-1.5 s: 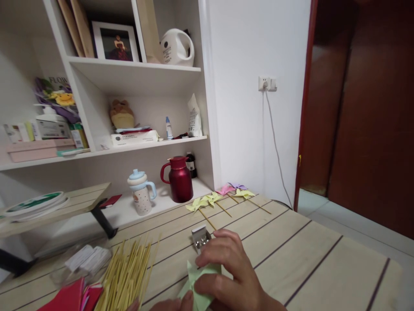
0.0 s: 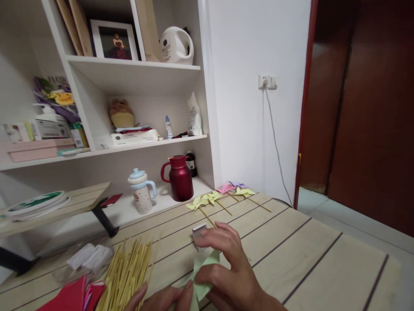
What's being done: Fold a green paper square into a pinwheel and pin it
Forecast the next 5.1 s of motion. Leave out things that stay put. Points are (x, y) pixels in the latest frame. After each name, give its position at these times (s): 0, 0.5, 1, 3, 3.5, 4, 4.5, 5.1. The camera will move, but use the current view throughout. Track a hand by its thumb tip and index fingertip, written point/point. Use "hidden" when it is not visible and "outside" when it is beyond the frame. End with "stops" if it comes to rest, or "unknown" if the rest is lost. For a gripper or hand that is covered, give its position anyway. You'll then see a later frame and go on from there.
green paper pinwheel: (202, 278) (197, 286) (201, 252) (205, 253) (207, 258) (208, 254) (213, 250) (215, 249)
right hand: (207, 273)/(202, 284) (205, 269)/(197, 276) (204, 249)/(209, 247) (207, 250)/(206, 248) (208, 252)/(207, 251) (212, 251)/(212, 249) (216, 245)/(215, 245) (218, 244)/(217, 244)

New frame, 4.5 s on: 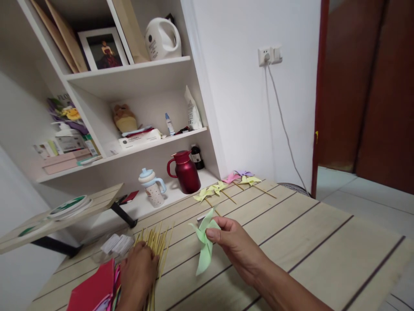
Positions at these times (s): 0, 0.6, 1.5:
left hand: (154, 256)/(154, 262) (159, 247)/(158, 246) (156, 252)/(160, 259)

